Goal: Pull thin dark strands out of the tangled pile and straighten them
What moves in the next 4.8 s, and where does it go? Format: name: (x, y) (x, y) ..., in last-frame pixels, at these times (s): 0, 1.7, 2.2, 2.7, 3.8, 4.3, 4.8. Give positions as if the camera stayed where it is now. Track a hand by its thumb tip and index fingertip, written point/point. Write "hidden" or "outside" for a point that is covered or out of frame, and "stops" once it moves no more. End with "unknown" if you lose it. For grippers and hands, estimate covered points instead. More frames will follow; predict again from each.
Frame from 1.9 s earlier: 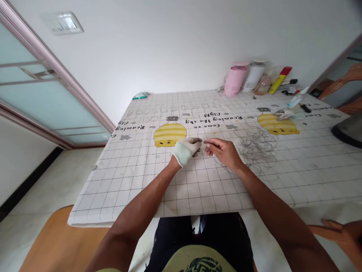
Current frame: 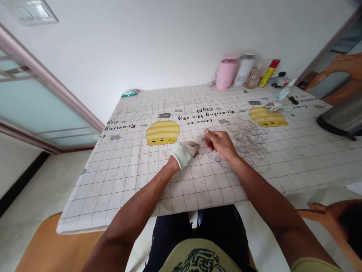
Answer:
thin dark strand: (202, 140) (200, 138) (198, 139) (202, 136) (213, 104) (215, 99) hidden
right hand: (206, 130)/(203, 140) (204, 137)/(199, 134) (203, 138)/(198, 136) (206, 136)/(202, 135) (215, 105)/(215, 108) (223, 105)/(226, 106) (233, 129)/(233, 129)

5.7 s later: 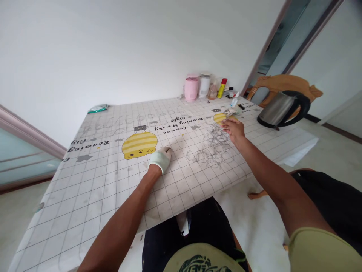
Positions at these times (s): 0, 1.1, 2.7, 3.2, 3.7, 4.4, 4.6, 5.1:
thin dark strand: (223, 128) (223, 127) (194, 136) (194, 139) (189, 136) (175, 140) (173, 140) (173, 143)
left hand: (171, 150)/(173, 153) (171, 151)/(174, 155) (199, 139)/(198, 139) (190, 136)/(190, 138) (181, 134)/(180, 137) (173, 138)/(175, 139) (170, 138)/(172, 140) (169, 140)/(171, 144)
right hand: (223, 120)/(226, 121) (225, 115)/(224, 121) (192, 128)/(196, 128) (201, 141)/(198, 139) (197, 137)/(195, 138) (176, 136)/(176, 140) (174, 138)/(173, 142) (175, 140)/(174, 146)

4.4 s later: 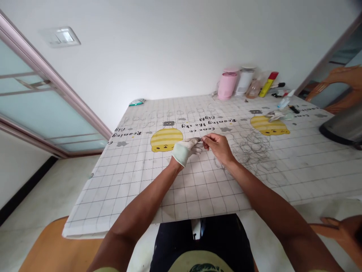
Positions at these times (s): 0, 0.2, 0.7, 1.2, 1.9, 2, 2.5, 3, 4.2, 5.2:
thin dark strand: (201, 141) (199, 141) (199, 144) (204, 144) (205, 155) (206, 155) (205, 159) (208, 143) (200, 146) (206, 146)
left hand: (199, 139)/(201, 140) (196, 139)/(198, 140) (195, 140)/(196, 145) (204, 147)/(204, 152) (209, 158)/(206, 164) (209, 156)/(206, 163) (210, 165)/(207, 170) (206, 152)/(206, 149) (194, 147)/(198, 141) (206, 151)/(205, 154)
right hand: (202, 137)/(202, 141) (201, 139)/(199, 142) (202, 141)/(199, 147) (209, 137)/(205, 139) (208, 151)/(205, 153) (208, 152)/(206, 154) (206, 156)/(206, 161) (211, 137)/(211, 143) (203, 147)/(200, 148) (211, 140)/(207, 137)

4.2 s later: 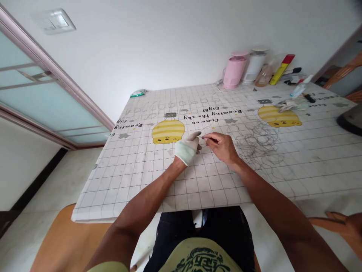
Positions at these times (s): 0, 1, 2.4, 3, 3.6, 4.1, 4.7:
thin dark strand: (202, 138) (208, 138) (205, 138) (201, 141) (205, 137) (224, 120) (230, 98)
left hand: (196, 139)/(200, 133) (207, 143)/(206, 147) (198, 134)/(200, 137) (189, 125)/(191, 132) (184, 123)/(191, 130) (197, 135)/(200, 144) (200, 141)/(202, 141)
right hand: (205, 138)/(202, 140) (214, 132)/(209, 129) (206, 136)/(208, 142) (203, 142)/(205, 147) (207, 136)/(208, 142) (224, 117)/(225, 122) (230, 99)/(230, 101)

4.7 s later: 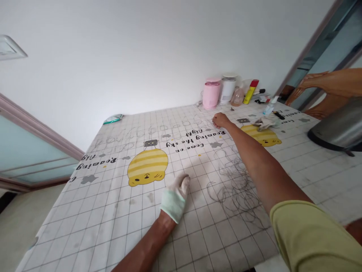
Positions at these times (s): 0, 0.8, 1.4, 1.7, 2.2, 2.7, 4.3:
thin dark strand: hidden hidden (227, 162) (233, 155) (257, 151) (216, 183) (199, 180)
left hand: (187, 179)/(190, 176) (187, 177)/(190, 176) (186, 177)/(190, 178) (187, 176)/(191, 176) (187, 176)/(190, 175) (184, 174)/(180, 160) (182, 175)/(187, 177)
right hand: (213, 121)/(213, 123) (221, 124)/(223, 126) (227, 160)/(231, 158) (234, 154)/(234, 153) (252, 145)/(260, 145) (217, 188)/(224, 187) (207, 170)/(206, 175)

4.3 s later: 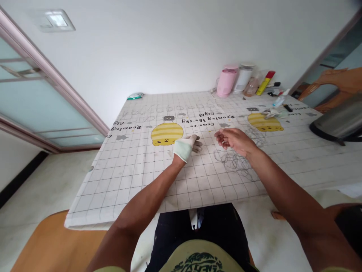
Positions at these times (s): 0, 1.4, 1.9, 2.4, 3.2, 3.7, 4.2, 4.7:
thin dark strand: (210, 139) (196, 141) (200, 142) (199, 143) (200, 143) (202, 141) stops
right hand: (218, 131)/(216, 137) (200, 139)/(198, 143) (201, 140)/(200, 147) (200, 141)/(199, 148) (200, 143)/(203, 146) (207, 143)/(202, 140) (217, 141)/(211, 145) (208, 145)/(210, 145)

